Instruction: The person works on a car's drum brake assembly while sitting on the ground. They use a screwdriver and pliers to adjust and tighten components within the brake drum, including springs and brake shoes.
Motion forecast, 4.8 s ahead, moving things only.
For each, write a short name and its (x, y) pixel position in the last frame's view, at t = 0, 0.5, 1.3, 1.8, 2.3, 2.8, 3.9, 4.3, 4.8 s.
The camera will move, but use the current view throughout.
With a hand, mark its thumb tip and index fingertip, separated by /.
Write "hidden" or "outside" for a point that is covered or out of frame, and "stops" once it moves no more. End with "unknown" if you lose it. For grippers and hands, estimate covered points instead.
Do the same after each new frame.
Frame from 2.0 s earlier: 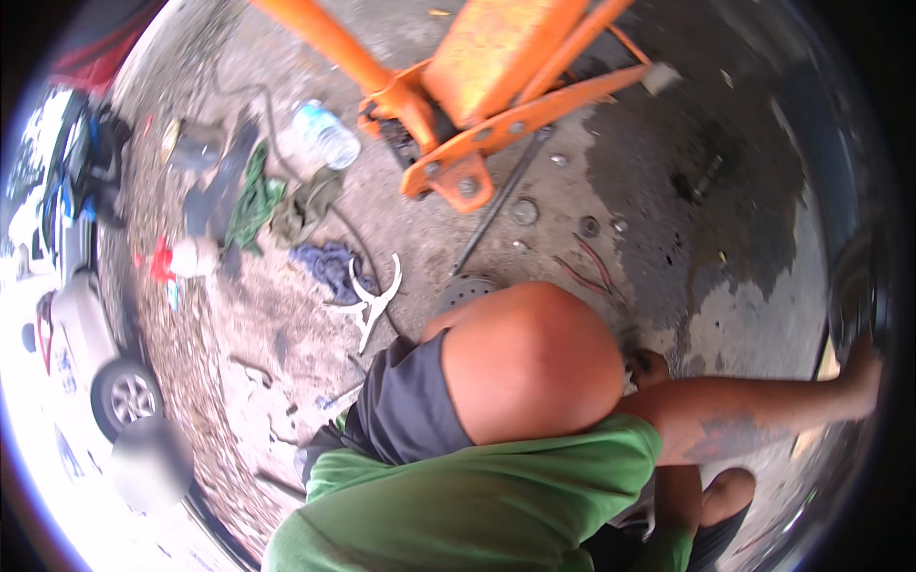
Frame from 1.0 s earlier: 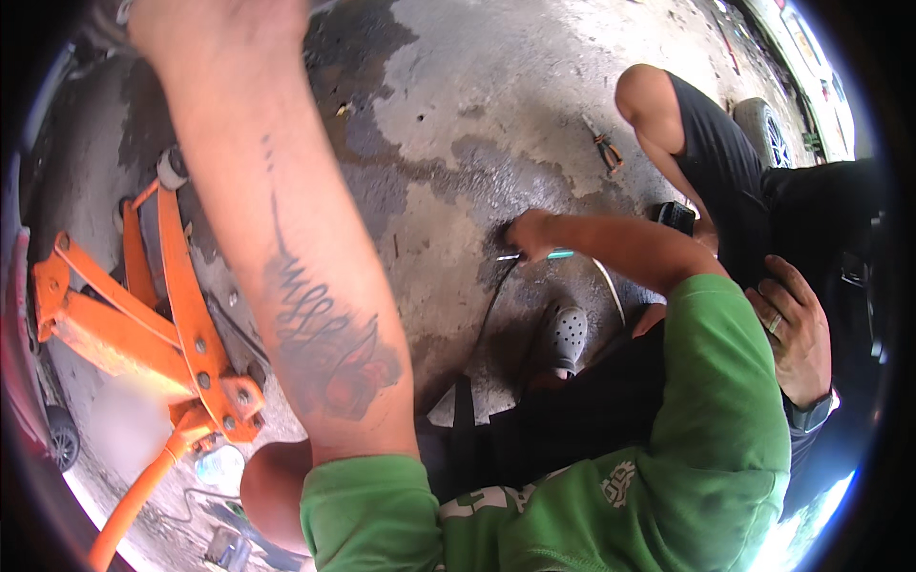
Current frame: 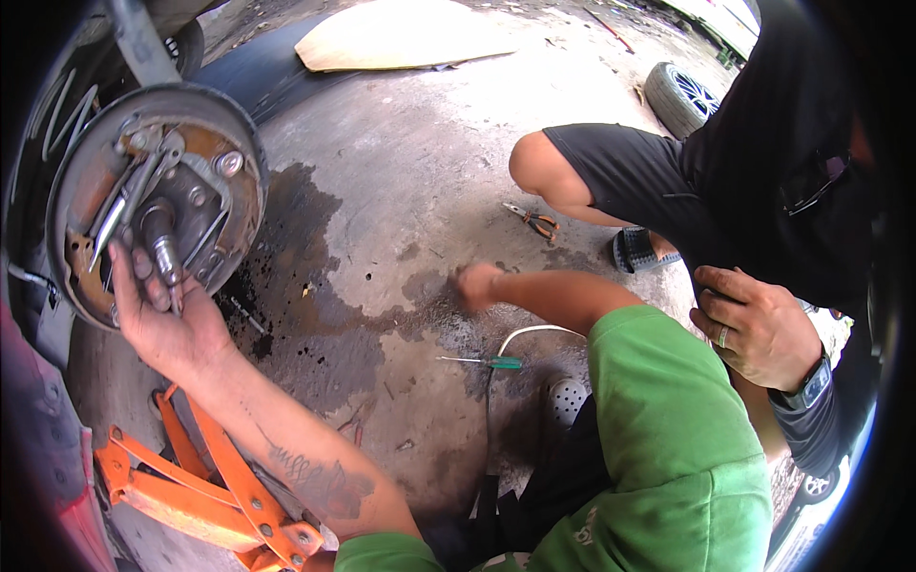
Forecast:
orange and black needle-nose pliers: (532, 219) (527, 214) (376, 305) (92, 378) (75, 352) (95, 288) (103, 291) (120, 270) (118, 373)
gray brake return spring: (139, 190) (150, 188) (150, 183) (157, 175) (145, 179) (135, 186) (138, 194) (136, 192) (127, 197)
left hand: (112, 254)/(119, 243) (125, 251)/(136, 243) (127, 222)/(138, 219) (134, 206)/(147, 204) (130, 203)/(148, 200) (106, 286)/(102, 278) (125, 281)/(138, 273) (106, 262)/(123, 247) (103, 261)/(119, 251)
right hand: (465, 298)/(464, 285) (535, 228)/(537, 214) (432, 286)/(426, 285) (226, 297)/(232, 286) (152, 296)/(195, 278) (171, 262)/(211, 228) (181, 263)/(213, 239) (201, 256)/(223, 240) (211, 370)/(212, 334)

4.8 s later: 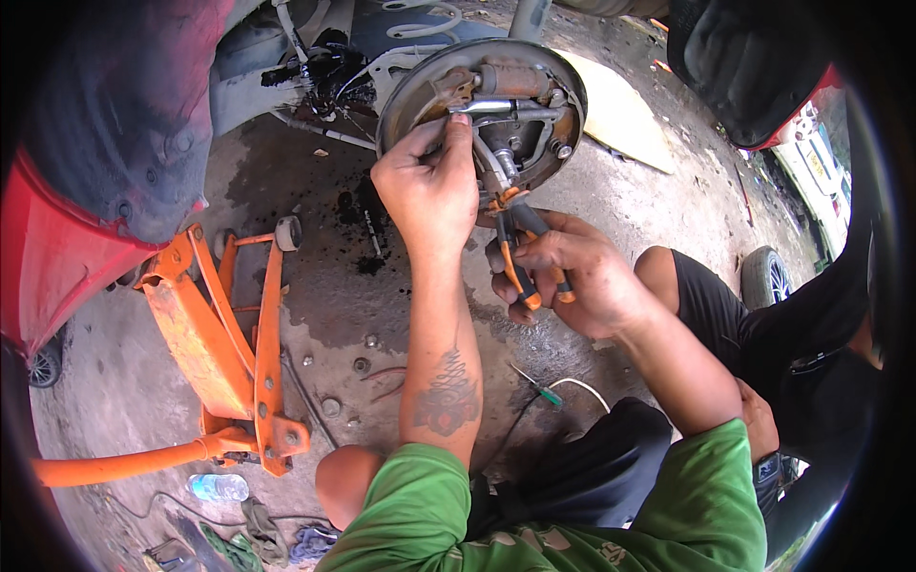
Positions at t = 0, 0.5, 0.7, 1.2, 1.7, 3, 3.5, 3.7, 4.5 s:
orange and black needle-nose pliers: (507, 199) (504, 199) (516, 193) (517, 190) (517, 161) (572, 217) (560, 346) (565, 357) (565, 357)
green-handled screwdriver: (541, 389) (541, 389) (541, 389) (541, 389) (541, 389) (541, 389) (541, 389) (541, 389) (596, 117)
left hand: (457, 114)/(457, 119) (454, 111)/(453, 121) (449, 108)/(452, 122) (446, 105)/(447, 122) (368, 68)/(394, 84) (448, 97)/(439, 119) (404, 74)/(416, 73) (400, 76)/(402, 74) (478, 108)/(477, 119)
right hand: (519, 250)/(487, 229) (507, 252)/(478, 218) (518, 247)/(493, 217) (512, 243)/(489, 218) (498, 235)/(507, 227) (540, 232)/(530, 221) (556, 350)/(562, 333) (541, 389)/(545, 371) (596, 131)/(602, 115)

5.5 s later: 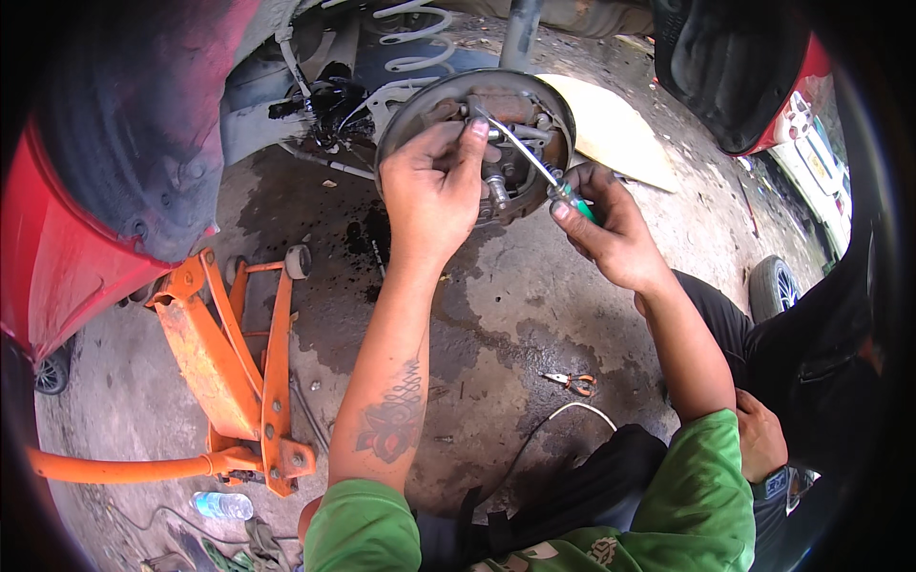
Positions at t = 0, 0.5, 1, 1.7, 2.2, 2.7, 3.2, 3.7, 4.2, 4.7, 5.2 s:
green-handled screwdriver: (558, 186) (569, 154) (534, 149) (528, 122) (653, 148) (577, 153) (561, 133) (558, 128) (556, 147) (527, 134) (508, 148)
gray brake return spring: (528, 134) (509, 136) (504, 142) (502, 143) (534, 165) (545, 170) (516, 146) (506, 140) stops
left hand: (485, 125)/(486, 135) (462, 135)/(471, 144) (436, 140)/(450, 150) (369, 168)/(376, 169) (526, 200)/(505, 183) (528, 208)/(517, 214) (464, 158)/(451, 143) (468, 136)/(482, 151) (474, 134)/(481, 141) (483, 137)/(491, 145) (485, 144)/(491, 152)
right hand: (552, 205)/(562, 190) (577, 178)/(582, 157) (561, 166)/(566, 137) (572, 133)/(576, 111) (616, 156)/(615, 164) (539, 165)/(539, 164) (515, 136)/(514, 150) (511, 132)/(509, 146) (573, 160)/(581, 133) (559, 155)/(555, 120) (542, 165)/(540, 134)

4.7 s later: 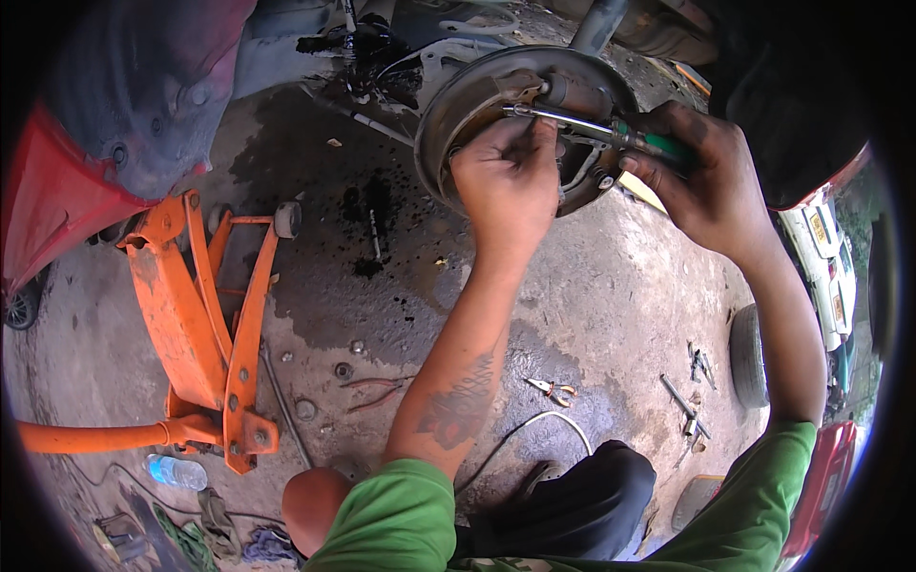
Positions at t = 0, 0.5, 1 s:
green-handled screwdriver: (618, 134) (606, 142) (592, 142)
left hand: (545, 123)/(551, 134) (546, 131)/(549, 142) (515, 156)/(452, 80)

